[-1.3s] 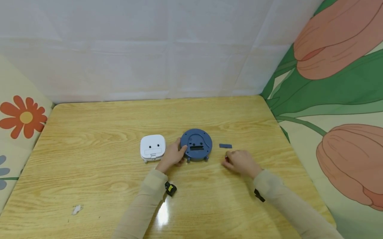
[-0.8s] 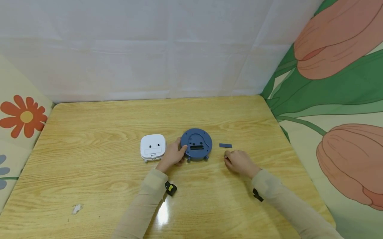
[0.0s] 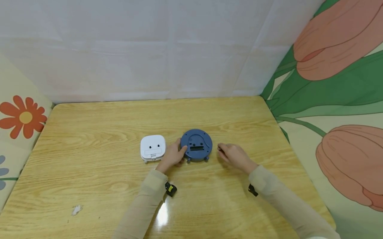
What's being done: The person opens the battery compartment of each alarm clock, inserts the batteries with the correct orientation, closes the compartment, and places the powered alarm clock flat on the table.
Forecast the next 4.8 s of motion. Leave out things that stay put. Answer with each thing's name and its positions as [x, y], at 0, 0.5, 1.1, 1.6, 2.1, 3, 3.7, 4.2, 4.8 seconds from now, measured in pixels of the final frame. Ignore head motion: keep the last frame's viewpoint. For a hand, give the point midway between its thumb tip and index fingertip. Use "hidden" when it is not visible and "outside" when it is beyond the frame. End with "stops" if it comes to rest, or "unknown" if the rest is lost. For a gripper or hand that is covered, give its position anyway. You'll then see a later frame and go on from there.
red and black battery: [221, 150] [218, 149] [207, 145] hidden hidden hidden hidden hidden [194, 148]
right hand: [220, 151] [216, 149] [206, 146] [200, 146] [197, 148] [193, 149] [192, 150] [192, 149] [196, 150]

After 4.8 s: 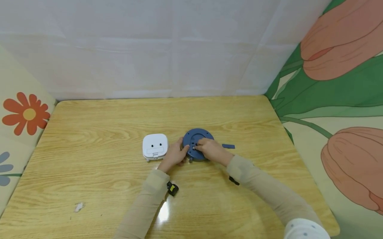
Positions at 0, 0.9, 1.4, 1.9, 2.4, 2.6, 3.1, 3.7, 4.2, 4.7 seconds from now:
right hand: [198, 150] [197, 150] [194, 149] [196, 150] [203, 144] [207, 143] [210, 145] [199, 151] [197, 150] [198, 147]

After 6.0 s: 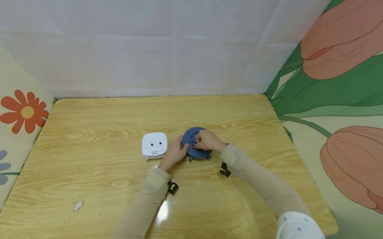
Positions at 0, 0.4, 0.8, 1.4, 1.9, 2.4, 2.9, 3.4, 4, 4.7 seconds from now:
right hand: [198, 148] [200, 148] [203, 147] [216, 146] [225, 149] [234, 147] [235, 146] [234, 147] [234, 148] [234, 142]

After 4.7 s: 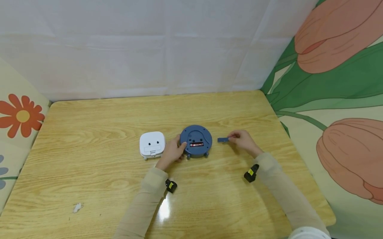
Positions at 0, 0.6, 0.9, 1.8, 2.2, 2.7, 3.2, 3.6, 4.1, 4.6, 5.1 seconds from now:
blue battery cover: [223, 139] [219, 141] [218, 141] [203, 144] [200, 144] [197, 144] stops
right hand: [231, 139] [226, 139] [225, 139] [210, 142] [207, 142] [203, 143] [202, 143] [200, 144] [199, 145] stops

